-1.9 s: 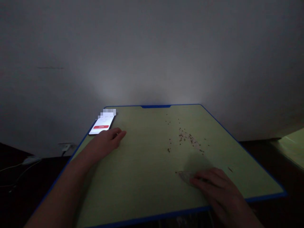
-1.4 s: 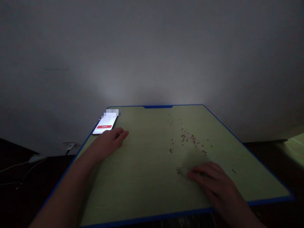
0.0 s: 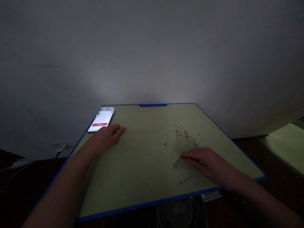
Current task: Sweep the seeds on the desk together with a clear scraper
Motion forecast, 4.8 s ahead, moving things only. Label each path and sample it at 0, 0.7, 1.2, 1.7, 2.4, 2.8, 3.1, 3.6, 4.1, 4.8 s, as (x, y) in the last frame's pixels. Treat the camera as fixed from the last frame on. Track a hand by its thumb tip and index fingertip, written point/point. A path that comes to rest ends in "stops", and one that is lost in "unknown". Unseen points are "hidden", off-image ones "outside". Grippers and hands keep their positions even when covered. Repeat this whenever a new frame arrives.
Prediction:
clear plastic scraper: (184, 163) (187, 185) (191, 193) (220, 145) (181, 136) (172, 130) (169, 128) (147, 126) (150, 120) (183, 122)
small dark seeds: (182, 134) (182, 134) (182, 134) (182, 134) (175, 135) (159, 137) (159, 137) (158, 139) (155, 138) (155, 138)
left hand: (126, 130)/(121, 136) (126, 130)/(121, 136) (126, 131)/(122, 137) (126, 131)/(121, 138) (125, 130)/(120, 138) (123, 131)/(120, 138) (121, 131)/(118, 139) (118, 130)/(116, 138) (114, 129)/(112, 138) (116, 128)/(113, 136)
right hand: (187, 162)/(179, 162) (186, 177)/(183, 186) (191, 186)/(185, 190) (218, 145)/(214, 142) (182, 131)/(181, 128) (172, 125)/(170, 123) (168, 123)/(166, 122) (147, 123)/(145, 121) (149, 116)/(151, 120) (183, 117)/(182, 120)

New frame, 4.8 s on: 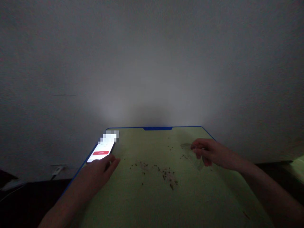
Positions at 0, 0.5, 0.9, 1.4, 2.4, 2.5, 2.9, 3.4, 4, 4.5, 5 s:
clear plastic scraper: (193, 155) (216, 196) (180, 185) (170, 190) (147, 183) (149, 194) (160, 201) (148, 186) (137, 225) (156, 196) (145, 203)
small dark seeds: (163, 173) (163, 173) (164, 174) (147, 183) (134, 193) (133, 194) (137, 189) (133, 191) (134, 187) (135, 191) (125, 199)
right hand: (193, 149)/(193, 152) (221, 192)/(213, 185) (184, 181)/(179, 177) (173, 183)/(167, 179) (149, 176)/(143, 172) (153, 188)/(145, 184) (164, 197)/(157, 194) (150, 179)/(144, 177) (143, 216)/(134, 213) (158, 187)/(153, 184) (146, 195)/(140, 193)

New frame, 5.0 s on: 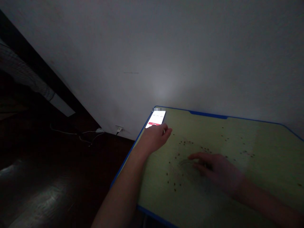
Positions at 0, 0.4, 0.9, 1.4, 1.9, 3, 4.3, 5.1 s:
clear plastic scraper: (192, 170) (188, 163) (189, 186) (172, 161) (200, 157) (190, 168) (185, 165) (164, 177)
small dark seeds: (180, 160) (178, 161) (178, 160) (178, 166) (187, 157) (183, 151) (184, 149) (192, 148)
left hand: (171, 130)/(166, 135) (171, 130)/(165, 135) (171, 130)/(166, 135) (170, 129)/(166, 134) (170, 129)/(166, 134) (170, 128)/(166, 133) (167, 125)/(164, 129) (166, 125)/(164, 128)
right hand: (194, 165)/(186, 161) (190, 157)/(184, 156) (188, 179)/(186, 185) (174, 155)/(174, 157) (197, 147)/(198, 153) (189, 160)/(191, 165) (185, 157)/(185, 163) (164, 168)/(164, 170)

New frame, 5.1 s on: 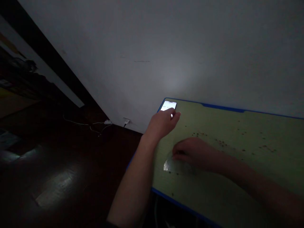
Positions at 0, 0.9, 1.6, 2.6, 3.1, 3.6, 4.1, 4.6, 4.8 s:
clear plastic scraper: (175, 165) (182, 192) (248, 175) hidden hidden hidden hidden (260, 131) (276, 136)
small dark seeds: (204, 139) (215, 145) (215, 145) (215, 145) (215, 145) (215, 145) (206, 134) (215, 145) (215, 145)
left hand: (179, 114)/(175, 118) (180, 114)/(175, 119) (219, 137)/(210, 144) (176, 116)/(176, 112) (196, 114)/(191, 110) (233, 121)/(228, 115) (271, 144)/(265, 144) (253, 132)/(250, 134) (270, 136)/(267, 134)
right hand: (175, 157)/(175, 159) (180, 185)/(181, 188) (245, 162)/(249, 172) outside outside outside outside outside outside

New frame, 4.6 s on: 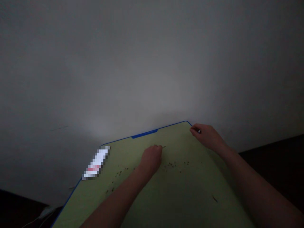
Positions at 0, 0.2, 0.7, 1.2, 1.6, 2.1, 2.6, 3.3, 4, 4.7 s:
clear plastic scraper: (162, 149) (167, 149) (187, 150) (200, 158) (188, 176) (185, 166) (184, 172) (176, 171) (164, 183) (154, 186)
small dark seeds: (138, 172) (138, 172) (138, 172) (138, 172) (138, 172) (138, 172) (138, 172) (138, 172) (138, 172) (130, 185)
left hand: (157, 153)/(161, 153) (163, 152)/(165, 149) (144, 155)/(142, 146) (109, 161)/(109, 160) (106, 162)/(107, 162) (107, 162)/(109, 163) (107, 163)/(109, 165) (108, 164)/(110, 166) (108, 164)/(108, 169) (107, 165)/(108, 170)
right hand: (192, 130)/(190, 132) (185, 137)/(180, 131) (194, 151)/(193, 154) (208, 161)/(200, 154) (204, 189)/(189, 176) (195, 172)/(188, 165) (194, 180)/(187, 172) (185, 177)/(179, 172) (173, 186)/(166, 183) (165, 182)/(157, 184)

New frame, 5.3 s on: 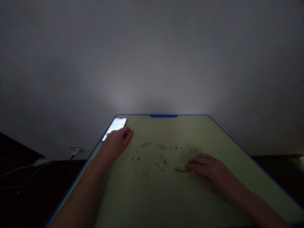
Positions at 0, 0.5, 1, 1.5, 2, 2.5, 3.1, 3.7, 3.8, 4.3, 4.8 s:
clear plastic scraper: (183, 168) (196, 162) (206, 165) (216, 184) (201, 187) (204, 170) (200, 172) (189, 183) (187, 185) (177, 193) (163, 198)
small dark seeds: (162, 156) (163, 156) (163, 156) (163, 156) (163, 156) (163, 156) (163, 156) (163, 159) (163, 159) (161, 161) (159, 162)
right hand: (196, 168)/(184, 169) (204, 164)/(194, 156) (211, 167)/(203, 157) (225, 187)/(218, 174) (207, 185)/(198, 172) (213, 170)/(206, 160) (206, 171)/(200, 164) (195, 182)/(190, 171) (192, 184)/(188, 172) (181, 192)/(179, 181) (165, 195)/(164, 182)

